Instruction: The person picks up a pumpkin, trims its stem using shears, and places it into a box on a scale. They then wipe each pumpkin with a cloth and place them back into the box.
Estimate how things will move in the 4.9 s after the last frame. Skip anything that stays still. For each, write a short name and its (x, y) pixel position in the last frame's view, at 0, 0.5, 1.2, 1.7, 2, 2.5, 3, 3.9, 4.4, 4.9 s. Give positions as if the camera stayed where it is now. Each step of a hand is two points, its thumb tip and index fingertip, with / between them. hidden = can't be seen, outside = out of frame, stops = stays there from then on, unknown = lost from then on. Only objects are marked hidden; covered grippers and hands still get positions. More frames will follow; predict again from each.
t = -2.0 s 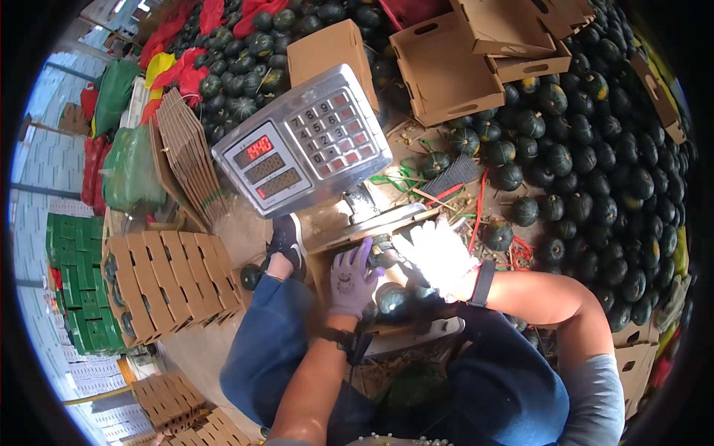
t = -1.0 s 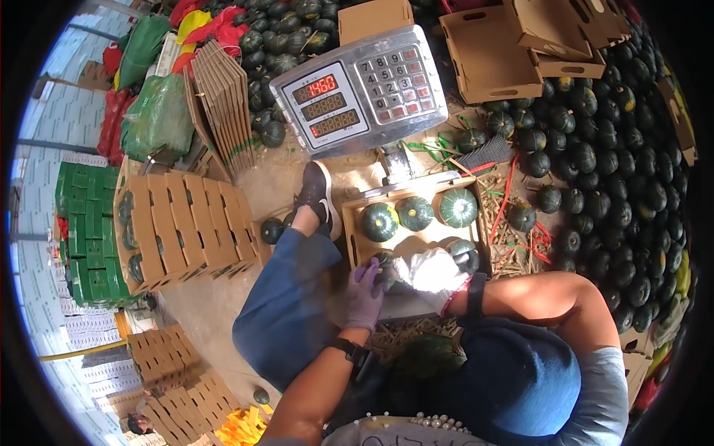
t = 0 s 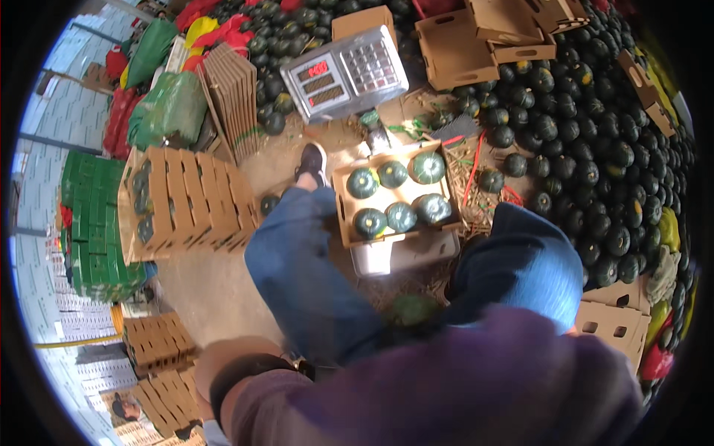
pale patterned cloth: (663, 275) (663, 275) (663, 275) (663, 275) (663, 275) (663, 275) (673, 269) (322, 217) (319, 244) (278, 218)
left hand: (528, 427)/(557, 422) (415, 235)/(414, 214) (425, 229)/(423, 216) (406, 308)/(386, 307) (386, 298)/(381, 270) (376, 261)/(372, 253) (334, 243)/(330, 227) (381, 212)/(397, 197) (317, 279)/(315, 252) (328, 216)/(342, 214)
right hand: (499, 255)/(502, 238) (479, 222)/(473, 204) (459, 232)/(450, 215) (494, 255)/(499, 241) (532, 269)/(531, 254) (577, 282)/(582, 272) (682, 275)/(680, 270) (396, 220)/(391, 151) (401, 219)/(394, 193) (281, 249)/(280, 228)

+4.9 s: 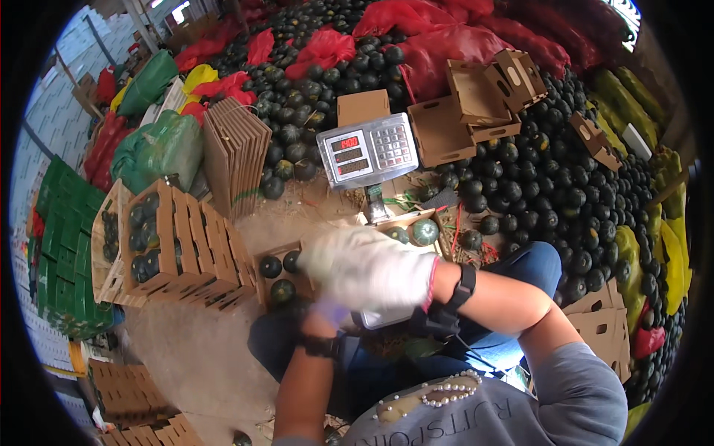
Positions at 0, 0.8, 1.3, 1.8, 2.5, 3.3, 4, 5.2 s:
pale patterned cloth: (329, 262) (275, 270) (326, 243) (318, 248) (312, 243) (257, 260) (322, 228) (304, 226)
green pumpkin with yellow patch: hidden (368, 249) (356, 231) (343, 235) (345, 234) (368, 259) hidden hidden
dark green pumpkin: hidden hidden hidden hidden hidden hidden (357, 237) (337, 243)
left hand: (355, 267)/(362, 267) (274, 269)/(299, 255) (353, 205)/(361, 194) (349, 221)/(344, 207) (341, 221)/(337, 212) (262, 255)/(269, 255) (335, 209)/(343, 195) (308, 220)/(320, 209)
right hand: (340, 287)/(332, 271) (367, 241)/(358, 238) (344, 244)/(346, 224) (331, 233)/(335, 213) (339, 250)/(336, 216) (363, 280)/(359, 264) (341, 239)/(341, 213) (327, 227)/(327, 211)

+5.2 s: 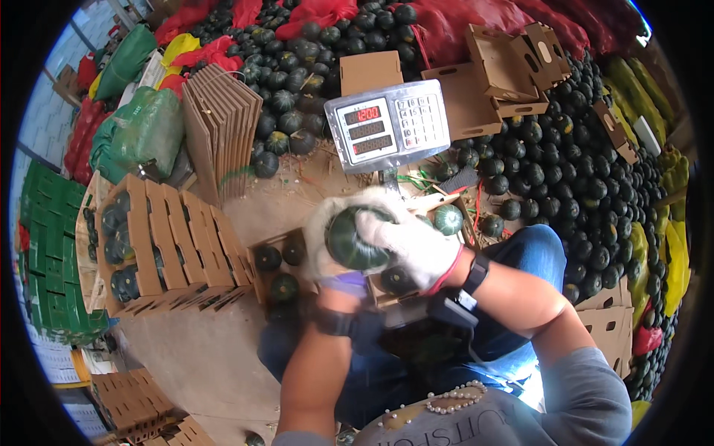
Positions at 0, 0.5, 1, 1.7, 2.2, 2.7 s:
pale patterned cloth: (329, 234) (339, 238) (280, 245) (355, 233) (345, 242) (348, 251)
dark green pumpkin: (357, 236) (375, 239) (377, 257) hidden hidden hidden
small green pumpkin: (417, 228) (417, 228) (409, 237) (393, 256) (378, 238) (382, 226)
left hand: (328, 217)/(344, 204) (358, 202)/(366, 205) (278, 270)/(284, 265) (374, 180)/(393, 176) (374, 202)/(372, 193) (363, 201)/(364, 198)
right hand: (358, 232)/(353, 204) (363, 257)/(363, 225) (384, 238)/(382, 229) (381, 239)/(381, 228) (383, 229)/(381, 208) (381, 228)/(381, 207)

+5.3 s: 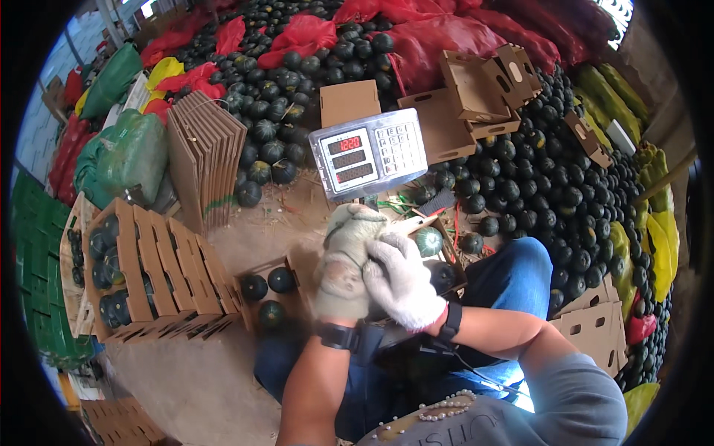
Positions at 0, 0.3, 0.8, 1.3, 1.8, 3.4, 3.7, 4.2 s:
small green pumpkin: (374, 265) (374, 259) (382, 269) (388, 256) hidden hidden hidden hidden
dark green ribbed pumpkin: (442, 275) (442, 275) (442, 275) (442, 275) hidden (385, 247) (378, 253) (388, 249)
left hand: (373, 221)/(380, 222) (366, 231)/(360, 219) (380, 231)/(382, 219) (339, 234)/(352, 241) (330, 229)/(352, 231) (352, 222)/(364, 216) (362, 222)/(368, 218) (364, 223)/(368, 215)
right hand: (373, 263)/(371, 243) (373, 259)/(374, 226) (371, 279)/(370, 249) (391, 282)/(393, 261) (390, 268)/(393, 249) (378, 256)/(385, 223) (366, 274)/(368, 229) (369, 271)/(378, 230)

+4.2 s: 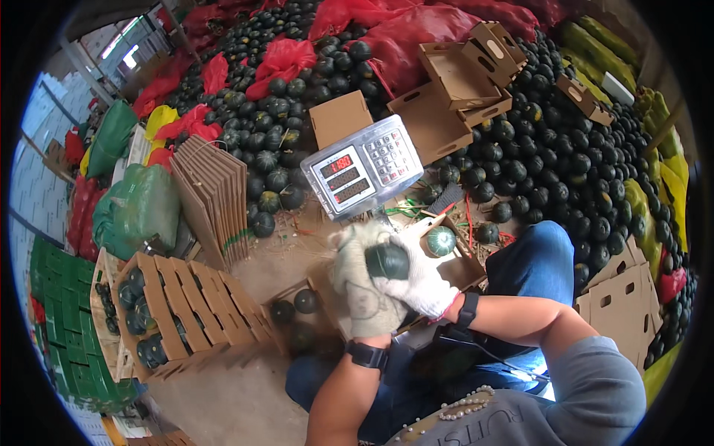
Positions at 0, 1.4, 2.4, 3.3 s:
pale patterned cloth: (363, 281) (384, 259) (361, 286) (342, 286)
dark green ribbed pumpkin: (387, 263) (453, 270) (453, 270) hidden
green striped pumpkin: hidden (392, 297) (385, 261) (384, 278)
left hand: (362, 242)/(365, 233) (359, 235)/(390, 232) (361, 242)/(369, 237) (347, 237)/(352, 238)
right hand: (376, 285)/(381, 244) (382, 286)/(382, 264) (380, 269)/(379, 241) (387, 286)/(378, 251)

